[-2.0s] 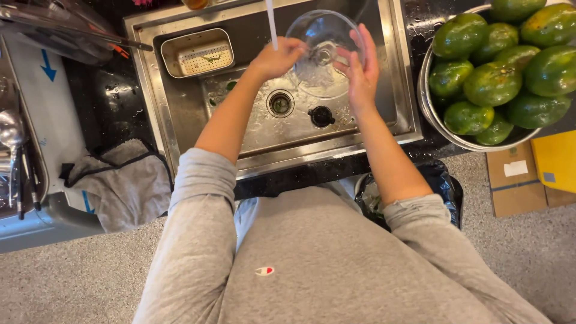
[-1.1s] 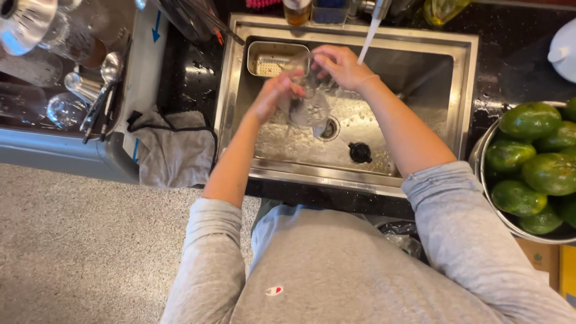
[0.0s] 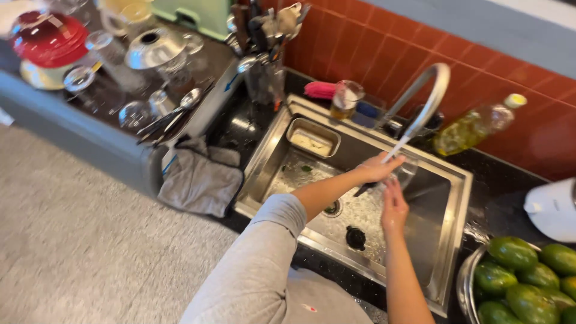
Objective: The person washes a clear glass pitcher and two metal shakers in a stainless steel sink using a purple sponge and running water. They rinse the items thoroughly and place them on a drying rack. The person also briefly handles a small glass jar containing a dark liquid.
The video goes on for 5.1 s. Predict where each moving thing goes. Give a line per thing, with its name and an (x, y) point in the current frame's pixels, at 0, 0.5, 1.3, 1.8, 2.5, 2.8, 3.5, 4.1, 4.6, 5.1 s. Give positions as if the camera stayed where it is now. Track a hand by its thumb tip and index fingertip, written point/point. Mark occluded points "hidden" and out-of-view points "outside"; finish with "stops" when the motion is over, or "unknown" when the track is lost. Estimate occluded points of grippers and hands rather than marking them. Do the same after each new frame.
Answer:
clear juicer bowl with spout: (396, 173) (362, 167) (378, 189) (366, 177) (371, 173) (377, 199) (391, 195) (343, 186) (362, 193) (396, 184)
left hand: (402, 160)/(388, 165) (360, 186)/(351, 167) (402, 169)/(395, 169) (370, 165)/(364, 165) (356, 156)/(354, 157) (378, 168)/(379, 178) (371, 182)/(377, 177) (329, 174)/(330, 170) (361, 177)/(356, 163) (403, 182)/(393, 182)
right hand: (384, 190)/(384, 181) (375, 168)/(364, 167) (390, 188)/(383, 183) (386, 170)/(371, 170) (381, 176)/(384, 171) (404, 203)/(401, 198) (404, 206)/(404, 200) (356, 186)/(356, 182) (377, 197)/(377, 196) (412, 204)/(421, 201)

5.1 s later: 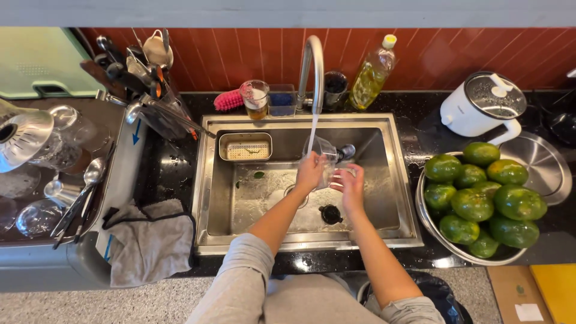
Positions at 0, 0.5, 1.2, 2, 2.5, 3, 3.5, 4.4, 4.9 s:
clear juicer bowl with spout: (321, 160) (300, 167) (285, 181) (293, 187) (295, 179) (312, 171) (309, 157) (271, 174) (256, 175)
left hand: (325, 155)/(319, 159) (306, 161)/(299, 164) (294, 176)/(282, 174) (301, 180)/(294, 195) (302, 173)/(299, 181) (314, 167)/(315, 167) (320, 155)/(318, 157) (238, 181)/(248, 178) (219, 188)/(233, 179)
right hand: (339, 172)/(345, 165) (318, 146)/(316, 143) (304, 160)/(303, 156) (303, 160)/(297, 159) (294, 152)/(290, 158) (328, 155)/(324, 153) (333, 151)/(334, 150) (329, 233)/(324, 215) (324, 219)/(321, 209)

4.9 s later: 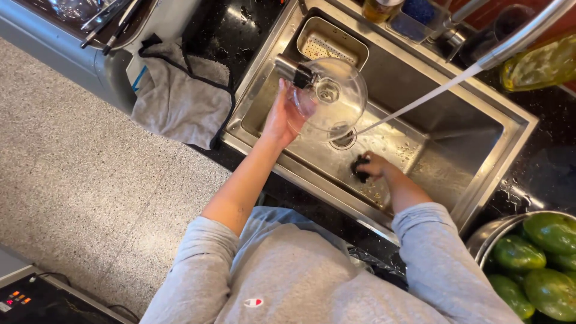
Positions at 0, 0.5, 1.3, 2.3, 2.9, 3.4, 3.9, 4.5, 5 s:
clear juicer bowl with spout: (328, 94) (339, 94) (399, 127) (407, 117) (432, 121) (412, 114) (410, 111) (412, 111) (407, 109)
black juicer cone: (362, 168) (366, 117) (408, 163) (437, 142) (424, 144) (406, 141) (408, 137) (404, 137) (404, 140)
left hand: (282, 82)/(302, 80) (295, 77)/(312, 81) (406, 110)/(407, 119) (427, 92)/(425, 101) (437, 142)/(442, 110) (417, 132)/(417, 112) (418, 127)/(417, 112) (421, 134)/(420, 107) (420, 131)/(427, 93)
right hand: (357, 168)/(361, 156) (361, 105)/(369, 109) (412, 158)/(423, 147) (386, 143)/(426, 131) (395, 139)/(420, 128) (384, 136)/(408, 123) (384, 133)/(408, 119) (385, 134)/(407, 120) (383, 137)/(403, 123)

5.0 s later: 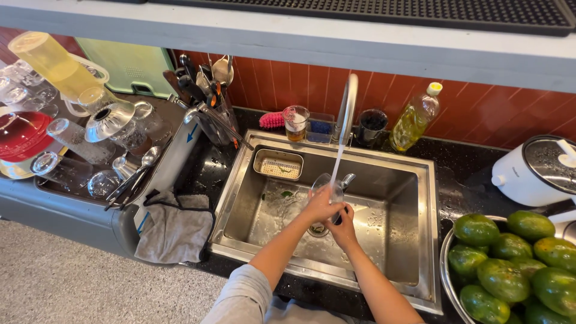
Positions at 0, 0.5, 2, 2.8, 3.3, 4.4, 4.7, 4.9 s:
clear juicer bowl with spout: (327, 193) (329, 191) (340, 187) (316, 196) (294, 197) (348, 215) (351, 208) (346, 203)
black juicer cone: (337, 216) (339, 213) (342, 208) (311, 215) (323, 203) (345, 233) (343, 227) (342, 222)
left hand: (344, 205)/(334, 179) (342, 199)/(332, 180) (346, 198)/(347, 187) (299, 196)/(305, 199) (281, 208)/(272, 186) (345, 192)/(347, 195) (357, 187)/(349, 182) (360, 182)/(347, 179)
right hand: (322, 221)/(332, 205) (322, 220)/(335, 201) (354, 206)/(345, 197) (351, 201)/(316, 198) (319, 191)/(317, 186) (381, 223)/(351, 219) (360, 224)/(349, 212) (357, 221)/(345, 206)

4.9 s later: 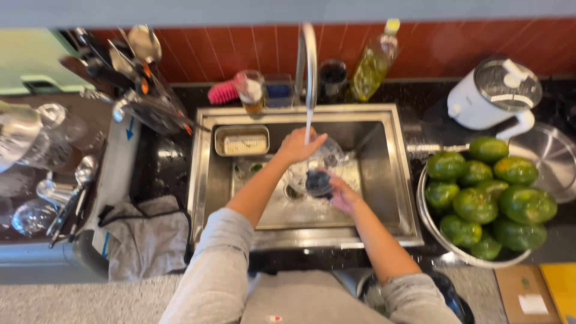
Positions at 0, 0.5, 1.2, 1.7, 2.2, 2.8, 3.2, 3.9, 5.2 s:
clear juicer bowl with spout: (318, 164) (299, 185) (288, 181) (303, 173) (309, 181) (301, 193) (305, 195) (329, 197) (192, 217)
black juicer cone: (318, 183) (314, 185) (308, 186) (318, 189) (321, 192) (326, 191) (329, 191) (359, 185) (231, 205)
left hand: (327, 140)/(314, 139) (319, 129)/(313, 132) (293, 157)/(289, 170) (324, 170)/(308, 178) (325, 168)/(312, 170) (307, 120)/(301, 126) (318, 118)/(315, 116) (307, 107)/(313, 103) (198, 225)/(198, 207)
right hand: (332, 178)/(317, 166) (289, 189)/(301, 182) (293, 178)/(292, 177) (314, 184)/(311, 179) (316, 188)/(314, 179) (296, 188)/(301, 181) (304, 188)/(311, 193) (336, 215)/(348, 192) (224, 227)/(225, 190)

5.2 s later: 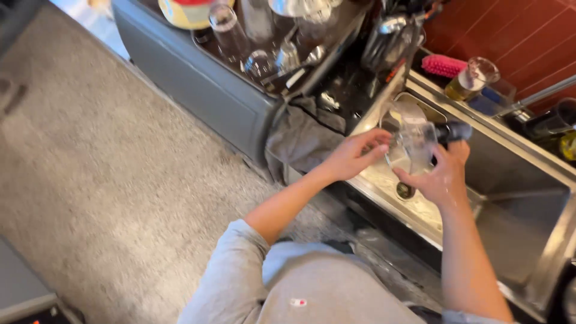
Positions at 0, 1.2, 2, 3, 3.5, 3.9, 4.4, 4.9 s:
clear juicer bowl with spout: (412, 142) outside outside outside hidden hidden hidden hidden
black juicer cone: (437, 158) outside outside outside hidden hidden hidden hidden
open metal shaker cup: hidden outside outside outside outside outside outside (203, 62)
left hand: (388, 150)/(392, 137) outside outside (131, 78)/(121, 66) (54, 88)/(57, 83) (10, 33)/(11, 27) outside (183, 7)/outside
right hand: (397, 169)/(423, 143) outside outside (145, 82)/(133, 62) (105, 69)/(103, 59) (63, 10)/outside (130, 8)/outside (166, 35)/(180, 10)

